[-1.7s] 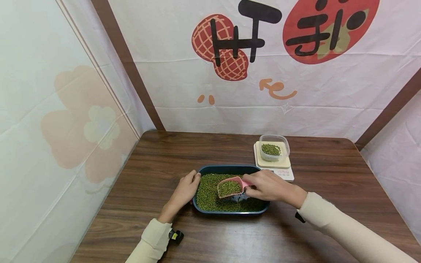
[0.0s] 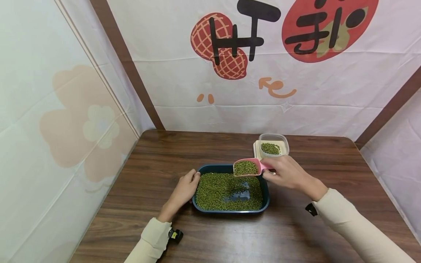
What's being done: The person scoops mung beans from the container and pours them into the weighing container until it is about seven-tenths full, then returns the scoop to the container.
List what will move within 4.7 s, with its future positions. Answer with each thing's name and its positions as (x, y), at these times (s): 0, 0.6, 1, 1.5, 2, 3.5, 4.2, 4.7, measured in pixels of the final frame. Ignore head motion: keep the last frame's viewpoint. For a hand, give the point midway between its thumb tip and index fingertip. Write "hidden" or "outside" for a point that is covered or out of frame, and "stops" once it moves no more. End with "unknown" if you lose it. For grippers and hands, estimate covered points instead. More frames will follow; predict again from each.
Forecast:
pink plastic scoop: (249, 167) (256, 165) (262, 161) (268, 156) (275, 151) (288, 145) stops
right hand: (256, 170) (260, 166) (268, 164) (273, 160) (281, 155) (292, 150) stops

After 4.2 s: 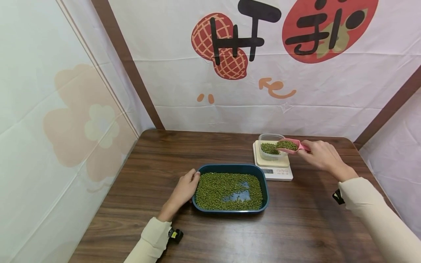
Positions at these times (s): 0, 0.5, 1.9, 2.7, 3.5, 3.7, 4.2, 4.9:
pink plastic scoop: (289, 146) (289, 146) (288, 146) (287, 146) (286, 146) (286, 146) (284, 145) (278, 150)
right hand: (295, 150) (293, 150) (292, 150) (292, 149) (290, 149) (289, 148) (288, 149) (281, 152)

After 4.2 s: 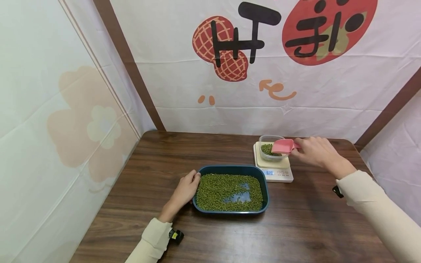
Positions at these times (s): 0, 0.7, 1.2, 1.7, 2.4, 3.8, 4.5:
pink plastic scoop: (284, 146) (278, 151) (268, 163) (258, 171) (254, 174) (248, 175) (243, 176)
right hand: (288, 150) (281, 153) (272, 164) (260, 172) (257, 174) (248, 174) (242, 175)

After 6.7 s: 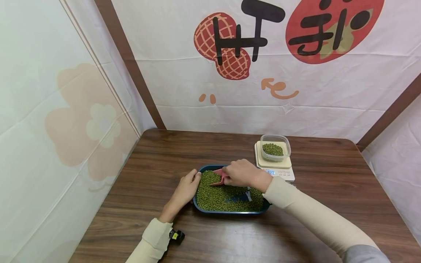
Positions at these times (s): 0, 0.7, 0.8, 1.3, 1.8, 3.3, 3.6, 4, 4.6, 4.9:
pink plastic scoop: (220, 177) (216, 179) (216, 179) (216, 178) (216, 176) (232, 175) (234, 176) (238, 177) (244, 176) (247, 174)
right hand: (217, 179) (215, 182) (215, 181) (216, 180) (221, 179) (239, 177) (242, 178) (247, 179) (253, 179) (256, 178)

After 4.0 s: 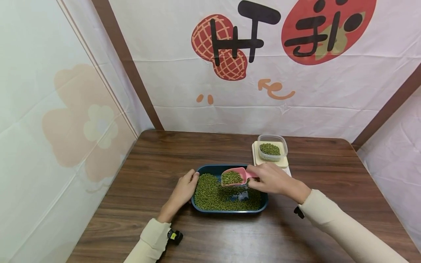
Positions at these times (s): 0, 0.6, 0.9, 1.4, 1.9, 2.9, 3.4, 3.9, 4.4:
pink plastic scoop: (236, 176) (241, 175) (244, 173) (249, 171) (253, 167) (263, 158) (269, 152) (275, 148) (279, 148)
right hand: (245, 178) (251, 178) (253, 177) (256, 174) (260, 170) (270, 162) (274, 157) (281, 155) (285, 155)

